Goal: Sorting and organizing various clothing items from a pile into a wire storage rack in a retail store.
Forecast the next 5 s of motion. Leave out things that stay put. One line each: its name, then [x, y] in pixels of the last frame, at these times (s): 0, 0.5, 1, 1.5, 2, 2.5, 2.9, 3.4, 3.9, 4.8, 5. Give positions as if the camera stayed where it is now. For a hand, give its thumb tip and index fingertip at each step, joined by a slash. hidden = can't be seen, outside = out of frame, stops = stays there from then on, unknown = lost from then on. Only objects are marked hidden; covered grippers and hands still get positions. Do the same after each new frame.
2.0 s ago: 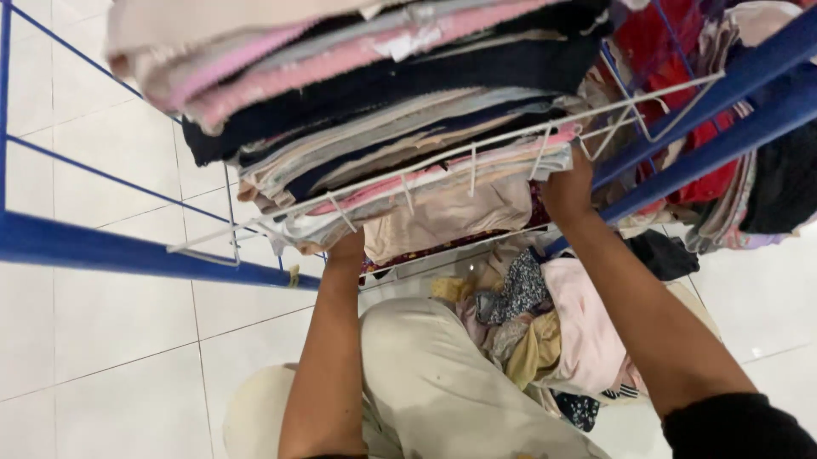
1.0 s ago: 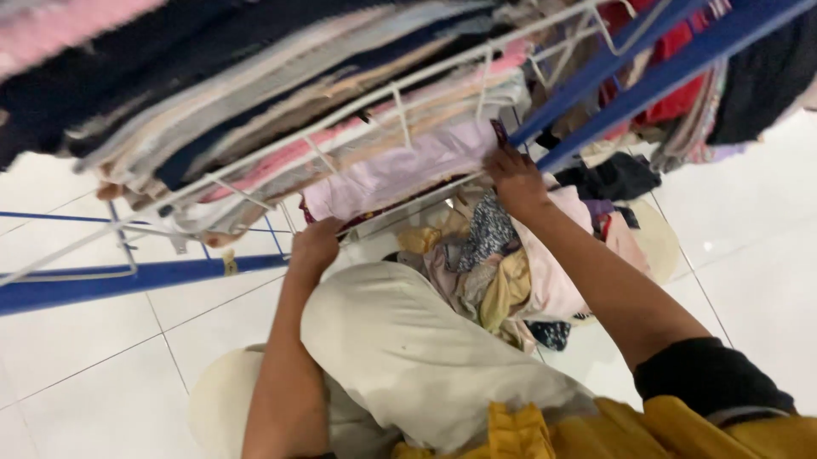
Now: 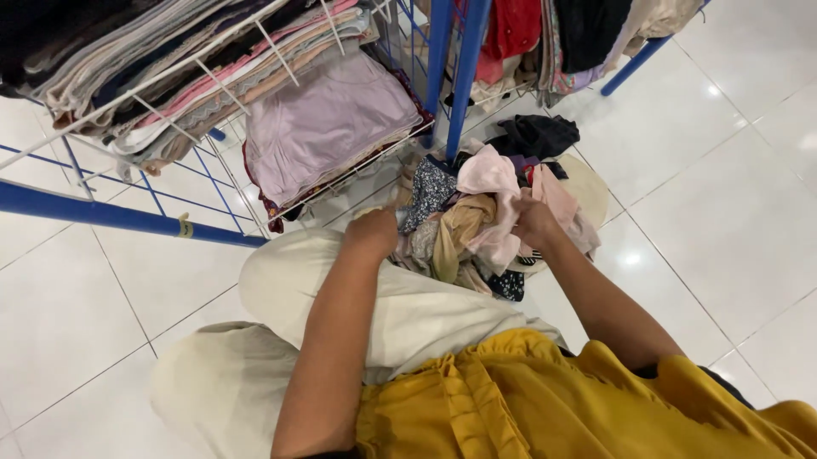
light pink underwear: [494, 204] [440, 218] [391, 167] [426, 192] [417, 196] [400, 250] [387, 256] [384, 171] [398, 185] [439, 201] [430, 198]
left hand: [387, 226]/[388, 222] [432, 196]/[438, 216] [423, 208]/[423, 188] [366, 185]/[368, 173] [337, 183]/[332, 172] [339, 185]/[334, 172] [383, 202]/[388, 181] [400, 199]/[381, 174] [375, 188]/[358, 171] [361, 199]/[337, 180] [340, 214]/[324, 189]
right hand: [511, 199]/[509, 195] [442, 185]/[432, 189] [427, 205]/[384, 185] [482, 150]/[484, 136] [494, 177]/[505, 158] [470, 272]/[468, 261] [396, 207]/[400, 196] [416, 139]/[417, 143] [433, 151]/[431, 164] [536, 149]/[544, 130] [545, 149]/[544, 136]

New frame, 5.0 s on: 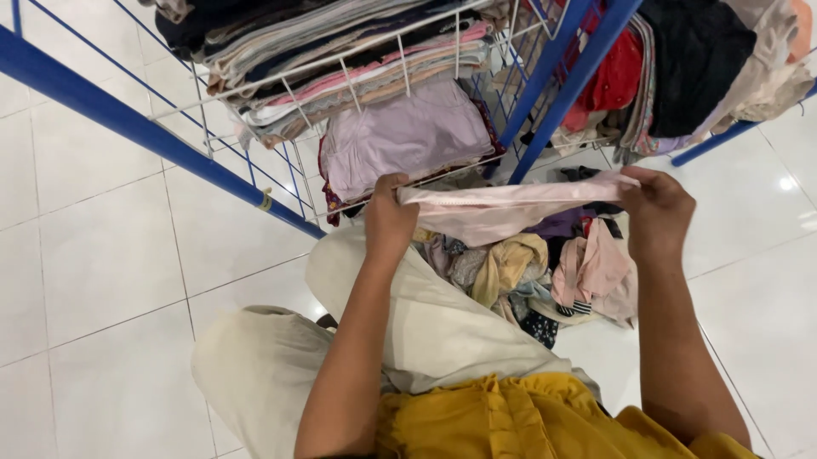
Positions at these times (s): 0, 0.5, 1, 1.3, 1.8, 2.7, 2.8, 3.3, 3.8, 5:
light pink underwear: [504, 208] [420, 170] [425, 180] [427, 183] [412, 173] [401, 125] stops
yellow lace underwear: [511, 264] [511, 264] [511, 264] [511, 264] [511, 264] [511, 264] [511, 264] [511, 264] [496, 244] [561, 177]
left hand: [412, 205]/[402, 178] [326, 173]/[330, 171] [344, 183]/[345, 186] [353, 210]/[353, 216] [362, 204]/[359, 206] [477, 215]/[480, 213] [503, 248]/[506, 239] [523, 305]/[535, 279] [528, 331]/[558, 301] [478, 162]/[482, 158]
right hand: [619, 187]/[621, 174] [531, 129]/[518, 131] [473, 141]/[474, 137] [499, 171]/[498, 163] [469, 159]/[476, 151] [469, 220]/[469, 197] [489, 236]/[490, 217] [507, 256]/[508, 247] [521, 236]/[527, 219] [626, 166]/[634, 180]

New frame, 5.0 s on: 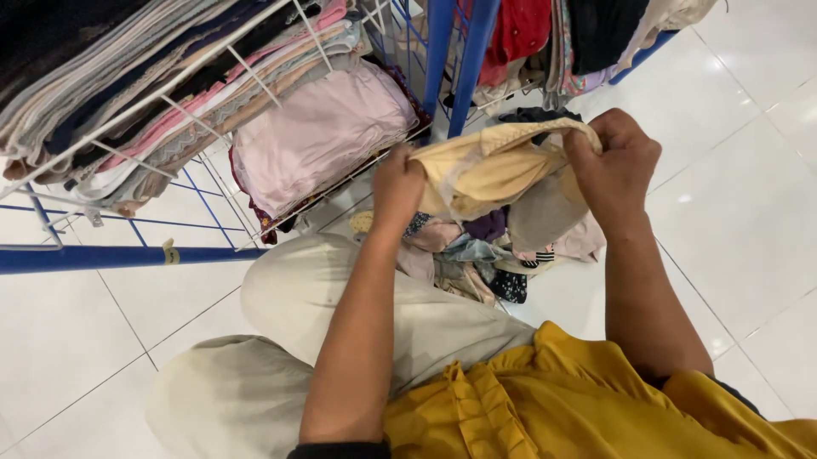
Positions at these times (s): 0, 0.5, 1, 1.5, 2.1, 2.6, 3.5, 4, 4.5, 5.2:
yellow lace underwear: [498, 168] [451, 177] [452, 212] [441, 204] [437, 234] [441, 197] [452, 208] [470, 210] [402, 209] [418, 193]
left hand: [414, 160]/[419, 154] [363, 148]/[368, 140] [424, 192]/[414, 161] [449, 187]/[449, 161] [457, 185]/[436, 160] [419, 171]/[413, 146] [366, 174]/[363, 147] [390, 172]/[410, 172] [376, 155]/[396, 149] [403, 152]/[411, 144]
right hand: [570, 132]/[583, 146] [581, 142]/[584, 128] [511, 137]/[506, 134] [513, 122]/[493, 122] [475, 152]/[450, 136] [478, 171]/[498, 121] [535, 173]/[521, 152] [570, 126]/[563, 115] [420, 239]/[425, 188] [457, 161]/[445, 152]

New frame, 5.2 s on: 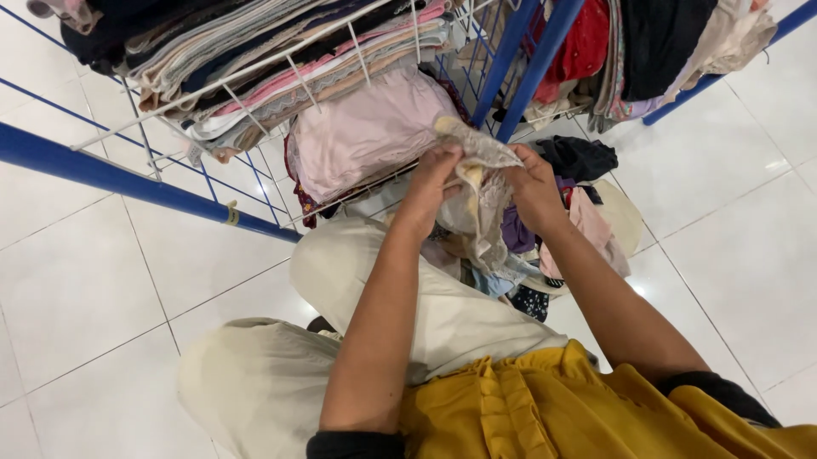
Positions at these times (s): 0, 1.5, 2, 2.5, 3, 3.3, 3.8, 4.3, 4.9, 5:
yellow lace underwear: [476, 185] [493, 164] [483, 173] [428, 181] [353, 139] [363, 145] [373, 150] [371, 136] [354, 123] [354, 123]
left hand: [456, 150]/[460, 145] [402, 171]/[402, 146] [360, 179]/[377, 161] [322, 210]/[326, 189] [267, 190]/[293, 183] [246, 127]/[270, 108] [326, 193]/[325, 192] [329, 203]/[330, 198] [299, 188]/[294, 179] [311, 175]/[303, 164]
right hand: [502, 167]/[492, 157] [580, 109]/[568, 90] [597, 109]/[593, 105] [551, 143]/[551, 130] [487, 95]/[461, 118] [456, 51]/[429, 54] [470, 100]/[461, 97] [465, 132]/[461, 125] [456, 225]/[449, 200] [457, 234]/[451, 213]

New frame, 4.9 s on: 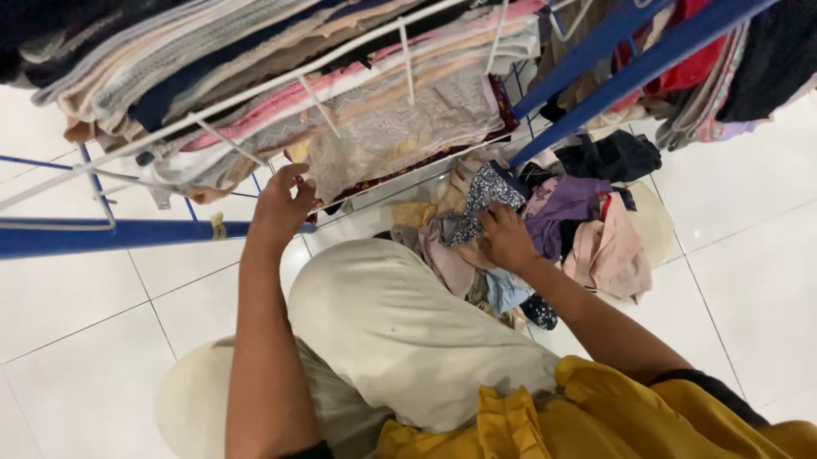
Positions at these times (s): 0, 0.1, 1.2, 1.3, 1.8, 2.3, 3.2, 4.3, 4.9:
navy floral underwear: [488, 195] [488, 206] [568, 252] [566, 251] [463, 192] [482, 216] [500, 192] [502, 191] [509, 187]
peach underwear: [474, 254] [474, 254] [474, 254] [474, 254] [467, 249] [531, 212] [649, 216] stops
pale mauve underwear: [449, 261] [449, 261] [449, 261] [449, 261] [449, 261] [449, 261] [449, 261] [600, 204] [665, 210]
gray lace underwear: hidden hidden hidden hidden hidden hidden hidden [542, 240] [582, 229]
left hand: [313, 183]/[307, 169] [332, 184]/[322, 163] [510, 242]/[481, 194] [526, 236]/[497, 190] [468, 165]/[461, 159] [468, 159]/[458, 156] [479, 166]/[462, 158] [485, 172]/[472, 159] [494, 175]/[479, 162]
right hand: [483, 236]/[480, 208] [481, 242]/[478, 219] [601, 178]/[591, 172] [603, 173]/[587, 157] [482, 261]/[486, 234] [536, 234]/[536, 208] [466, 274]/[465, 235] [612, 227]/[603, 236] [726, 229]/[712, 224]

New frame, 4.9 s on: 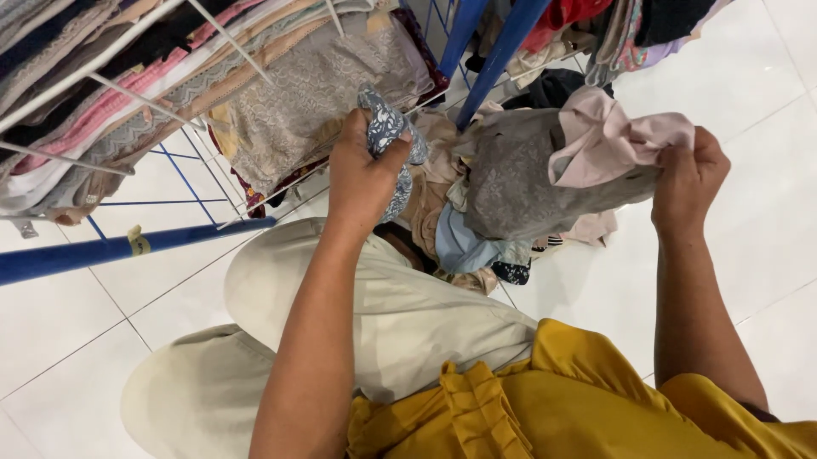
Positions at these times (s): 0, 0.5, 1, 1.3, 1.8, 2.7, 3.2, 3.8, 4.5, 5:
navy floral underwear: [393, 140] [413, 130] [475, 282] stops
pale mauve underwear: [610, 140] [596, 137] [565, 168] [565, 168] [565, 168] [565, 168] [565, 168] hidden hidden hidden
gray lace underwear: [536, 179] [560, 193] [664, 246] [571, 180] [554, 124] [372, 173] [451, 188] [450, 210] [468, 180] [433, 170]
left hand: [406, 137]/[391, 127] [453, 156]/[431, 132] [517, 212]/[486, 139] [493, 202]/[497, 165] [488, 212]/[489, 180] [382, 154]/[388, 136] [393, 160]/[390, 147] [393, 192]/[386, 167] [306, 189]/[309, 169] [278, 187]/[283, 149]
right hand: [676, 147]/[661, 144] [648, 142]/[647, 128] [671, 148]/[649, 116] [669, 19]/outside outside [427, 236]/[445, 182] [480, 140]/[472, 138] [490, 166]/[483, 148] [617, 126]/[610, 89] [561, 66]/[532, 59]

